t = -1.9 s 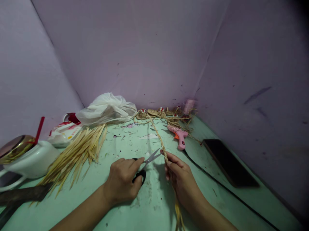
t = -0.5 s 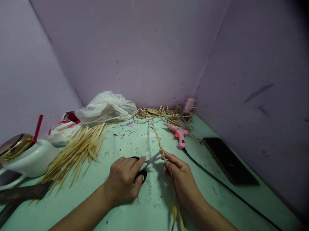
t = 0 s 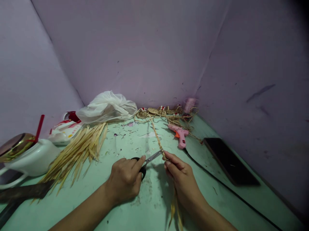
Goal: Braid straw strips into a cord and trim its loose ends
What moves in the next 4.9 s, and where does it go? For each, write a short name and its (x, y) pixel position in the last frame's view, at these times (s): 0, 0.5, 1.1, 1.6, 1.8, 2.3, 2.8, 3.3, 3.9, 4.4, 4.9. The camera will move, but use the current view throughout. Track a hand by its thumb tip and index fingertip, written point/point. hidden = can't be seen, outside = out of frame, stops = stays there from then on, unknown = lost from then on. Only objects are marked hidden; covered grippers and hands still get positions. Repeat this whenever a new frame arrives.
black-handled scissors: (146, 162) (146, 164) (147, 162) (143, 159) (143, 156) (143, 156) (147, 162) (147, 161) (145, 162) stops
braided straw cord: (164, 157) (164, 156) (164, 157) (164, 158) (165, 158) (167, 157) (162, 158) (160, 161) (160, 164) (160, 163) (158, 164)
right hand: (165, 161)/(161, 150) (165, 160)/(163, 150) (164, 161)/(161, 150) (164, 162)/(160, 152) (165, 160)/(161, 153) (165, 155)/(164, 155) (160, 160)/(160, 157) (158, 163)/(157, 162) (160, 165)/(159, 165) (161, 164)/(160, 163) (158, 167)/(156, 163)

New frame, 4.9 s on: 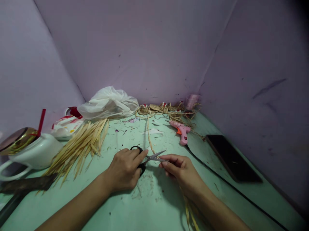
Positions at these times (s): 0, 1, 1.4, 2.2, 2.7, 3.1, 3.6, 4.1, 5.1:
black-handled scissors: (148, 159) (143, 152) (146, 156) (146, 159) (135, 143) (137, 144) (127, 138) (134, 142) (145, 156)
braided straw cord: (160, 160) (161, 155) (158, 155) (159, 160) (159, 158) (146, 166) (140, 165) (141, 169) (153, 171)
left hand: (138, 167)/(148, 152) (136, 162)/(142, 149) (138, 167)/(147, 149) (135, 167)/(147, 153) (138, 152)/(139, 143) (147, 152)/(140, 144) (136, 143)/(130, 137) (141, 149)/(135, 142) (153, 165)/(147, 153)
right hand: (160, 163)/(157, 159) (162, 156)/(157, 155) (160, 159)/(154, 154) (159, 162)/(153, 160) (158, 162)/(153, 156) (147, 176)/(143, 177) (148, 197)/(140, 180) (150, 206)/(144, 204) (151, 180)/(153, 172)

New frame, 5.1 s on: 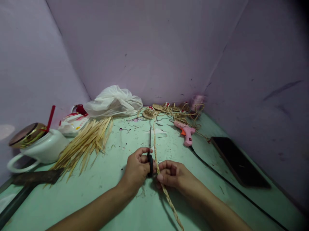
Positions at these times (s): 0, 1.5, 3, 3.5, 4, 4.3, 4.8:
black-handled scissors: (150, 155) (153, 159) (154, 161) (143, 145) (145, 147) (147, 150) (152, 158)
braided straw cord: (158, 170) (165, 157) (164, 161) (164, 158) (163, 158) (165, 158) (165, 156)
left hand: (158, 165)/(152, 152) (145, 170)/(154, 153) (144, 170)/(154, 156) (140, 155)/(144, 145) (141, 158)/(145, 148) (142, 162)/(148, 150) (145, 167)/(152, 151)
right hand: (156, 179)/(158, 171) (164, 161)/(162, 156) (162, 161)/(163, 162) (164, 163)/(161, 156) (164, 161)/(160, 161) (166, 165)/(160, 154) (165, 158)/(162, 152)

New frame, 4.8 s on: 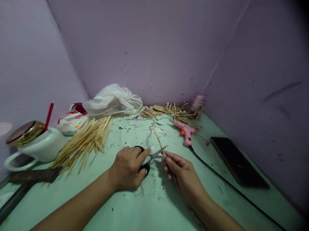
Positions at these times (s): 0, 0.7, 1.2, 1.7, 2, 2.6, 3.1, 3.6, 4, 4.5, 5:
braided straw cord: (164, 155) (167, 154) (168, 154) (169, 155) stops
left hand: (143, 167)/(151, 150) (142, 165)/(151, 150) (141, 163)/(150, 150) (142, 163)/(148, 147) (141, 161)/(147, 146) (141, 161)/(149, 148) (141, 162)/(149, 148) (141, 161)/(149, 148) (141, 162)/(149, 149) (141, 162)/(150, 148) (140, 160)/(150, 148)
right hand: (164, 158)/(161, 151) (166, 157)/(166, 153) (167, 157)/(167, 152) (168, 156)/(165, 151) (168, 155)/(169, 149) stops

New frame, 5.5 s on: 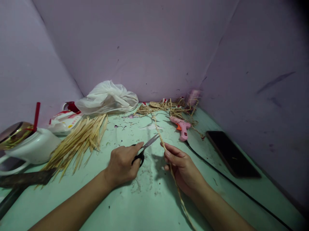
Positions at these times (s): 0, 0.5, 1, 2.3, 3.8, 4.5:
black-handled scissors: (144, 148) (147, 151) (149, 154) (151, 157) (148, 151) (150, 154)
braided straw cord: (166, 151) (164, 151) (162, 152) (162, 153) (162, 154) (160, 155)
left hand: (138, 157)/(144, 144) (140, 161)/(146, 145) (141, 163)/(148, 147) (142, 167)/(150, 152) (141, 161)/(147, 147) (142, 166)/(151, 148)
right hand: (164, 152)/(162, 144) (163, 151)/(160, 149) (161, 154)/(158, 148) (160, 155)/(159, 152) (160, 155)/(159, 151) (159, 155)/(157, 153)

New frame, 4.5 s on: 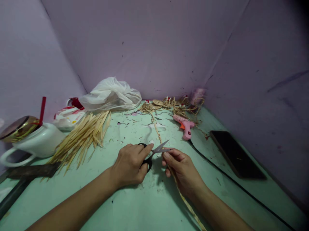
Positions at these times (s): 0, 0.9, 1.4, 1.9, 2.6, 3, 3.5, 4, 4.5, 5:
black-handled scissors: (153, 152) (153, 154) (154, 153) (147, 144) (145, 143) (150, 149) (150, 153) (150, 154) (140, 139) (141, 140)
braided straw cord: (164, 153) (164, 157) (166, 154) (163, 150) (152, 163) (161, 152) (162, 154) (161, 156) (161, 152) (151, 161)
left hand: (145, 163)/(154, 146) (143, 163)/(154, 146) (143, 161)/(152, 151) (144, 157)/(150, 144) (153, 150)/(149, 141) (144, 160)/(150, 147) (142, 163)/(151, 147) (138, 161)/(152, 149) (140, 149)/(144, 140) (148, 145)/(146, 139)
right hand: (163, 153)/(161, 151) (163, 156)/(163, 154) (165, 154)/(165, 155) (163, 153)/(161, 148) (151, 171)/(151, 168) (159, 156)/(158, 151) (160, 156)/(158, 151) (160, 158)/(157, 155) (161, 158)/(159, 154) (158, 179)/(155, 175)

